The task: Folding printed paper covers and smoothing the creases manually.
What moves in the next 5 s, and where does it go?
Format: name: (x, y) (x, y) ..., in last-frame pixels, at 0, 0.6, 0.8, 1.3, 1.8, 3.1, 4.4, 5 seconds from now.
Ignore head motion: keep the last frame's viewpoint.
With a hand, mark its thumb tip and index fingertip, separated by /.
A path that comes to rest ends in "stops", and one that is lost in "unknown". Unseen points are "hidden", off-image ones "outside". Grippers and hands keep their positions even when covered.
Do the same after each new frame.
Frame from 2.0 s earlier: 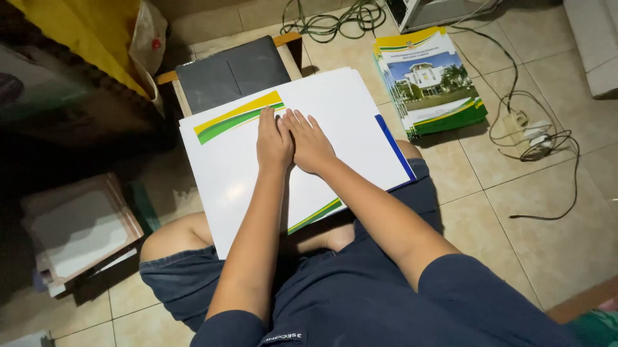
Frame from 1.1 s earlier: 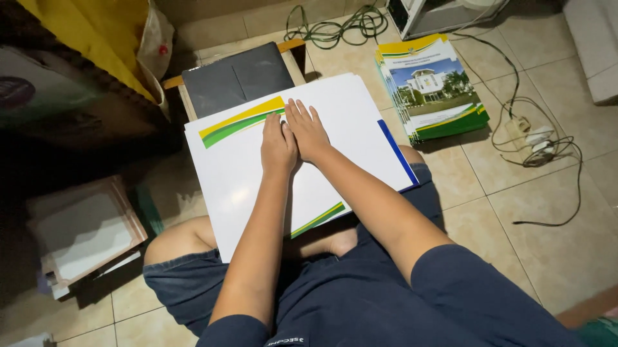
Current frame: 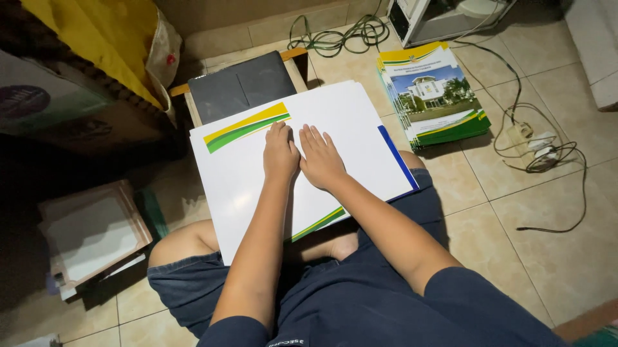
right hand: (300, 157)/(302, 135) (301, 155)/(304, 135) (299, 147)/(299, 127) (302, 158)/(302, 139) (305, 170)/(308, 150) (303, 169)/(305, 147) (304, 158)/(302, 139) (307, 173)/(309, 151)

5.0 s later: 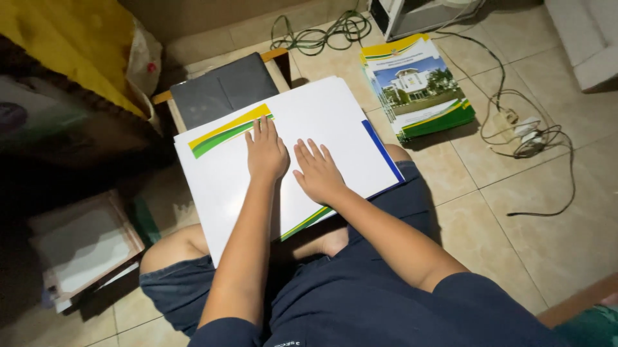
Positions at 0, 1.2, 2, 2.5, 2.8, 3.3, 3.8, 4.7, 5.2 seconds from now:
left hand: (279, 140)/(271, 122) (272, 142)/(263, 124) (276, 125)/(269, 109) (281, 143)/(275, 128) (281, 139)/(271, 130) (283, 140)/(272, 131) (281, 139)/(271, 130) (283, 127)/(273, 110) (276, 123)/(269, 106)
right hand: (294, 171)/(296, 149) (285, 155)/(285, 134) (309, 198)/(309, 173) (299, 188)/(302, 161) (288, 153)/(285, 132) (288, 161)/(287, 140) (292, 181)/(293, 157) (302, 187)/(304, 163) (309, 199)/(309, 173)

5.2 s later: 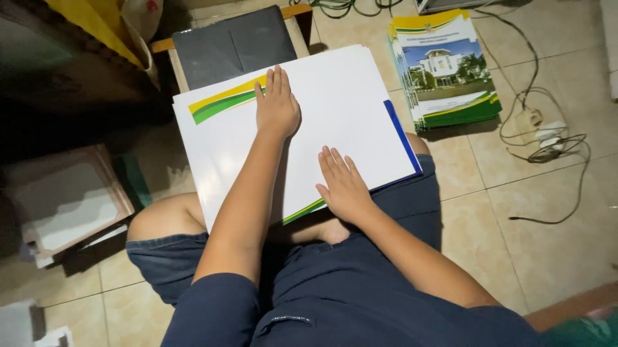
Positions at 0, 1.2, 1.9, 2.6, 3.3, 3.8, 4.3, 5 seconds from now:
printed paper cover with yellow and green bands: (263, 154) (264, 155) (260, 160) (264, 158) (290, 147) (339, 112) (491, 72) (444, 70)
left hand: (290, 95)/(284, 74) (309, 117)/(299, 96) (283, 110)/(280, 89) (285, 143)/(291, 121) (306, 172)/(296, 174) (325, 153)/(318, 162) (292, 132)/(296, 128) (288, 133)/(292, 130)
right hand: (318, 185)/(320, 157) (319, 183)/(321, 156) (294, 141)/(297, 115) (317, 170)/(316, 165) (351, 191)/(351, 187) (374, 179)/(370, 174) (470, 133)/(472, 128) (449, 112)/(441, 123)

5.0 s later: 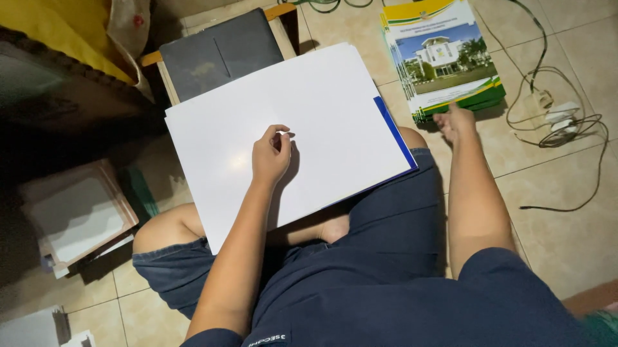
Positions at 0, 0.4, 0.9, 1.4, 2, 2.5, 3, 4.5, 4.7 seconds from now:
printed paper cover with yellow and green bands: (290, 143) (289, 146) (288, 149) (288, 148) (289, 147) (291, 147) (274, 151) (272, 163) (271, 163)
left hand: (284, 137)/(288, 134) (287, 137)/(291, 132) (287, 138)/(292, 134) (287, 139)/(292, 136) (287, 139)/(292, 136) (289, 143)/(295, 137) (215, 153)/(245, 148) (287, 117)/(280, 95) (288, 116)/(278, 94)
right hand: (454, 102)/(446, 113) (386, 147)/(394, 134) (383, 150)/(405, 139) (403, 136)/(389, 126) (399, 150)/(407, 115) (392, 136)/(397, 137) (337, 161)/(317, 162) (296, 139)/(296, 114) (310, 167)/(310, 142)

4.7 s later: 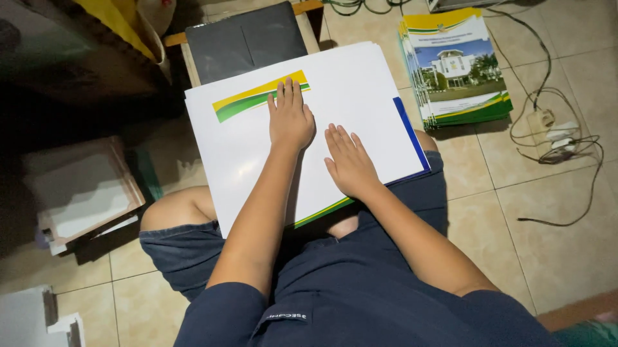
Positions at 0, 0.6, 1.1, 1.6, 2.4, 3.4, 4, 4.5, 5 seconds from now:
left hand: (305, 106)/(297, 84) (301, 109)/(297, 86) (302, 109)/(298, 87) (300, 111)/(298, 86) (300, 109)/(298, 87) (301, 109)/(298, 87) (300, 109)/(297, 87) (302, 108)/(297, 87) (318, 102)/(304, 79)
right hand: (325, 158)/(326, 134) (317, 134)/(321, 110) (307, 106)/(310, 85) (325, 155)/(323, 131) (331, 155)/(332, 132) (323, 108)/(312, 91) (337, 140)/(327, 123) (329, 116)/(318, 99) (340, 142)/(328, 124)

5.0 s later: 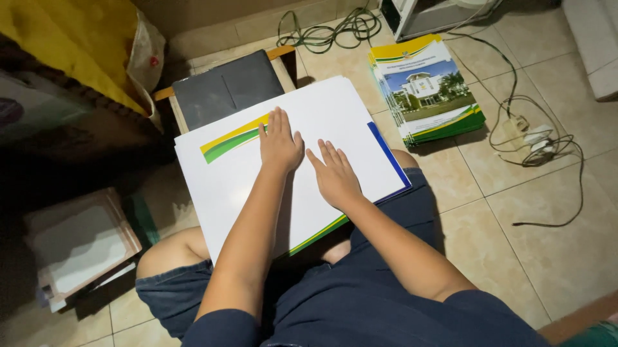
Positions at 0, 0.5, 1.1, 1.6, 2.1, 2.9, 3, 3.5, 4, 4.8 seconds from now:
left hand: (298, 133)/(284, 114) (295, 147)/(288, 127) (287, 147)/(281, 128) (290, 142)/(283, 128) (292, 142)/(281, 128) (291, 142)/(281, 128) stops
right hand: (320, 168)/(308, 152) (322, 172)/(310, 154) (299, 166)/(294, 144) (292, 150)/(285, 130) (301, 174)/(300, 152) (301, 165)/(300, 142) (296, 152)/(293, 131) (300, 172)/(297, 152) (289, 143)/(280, 125) (287, 136)/(281, 115)

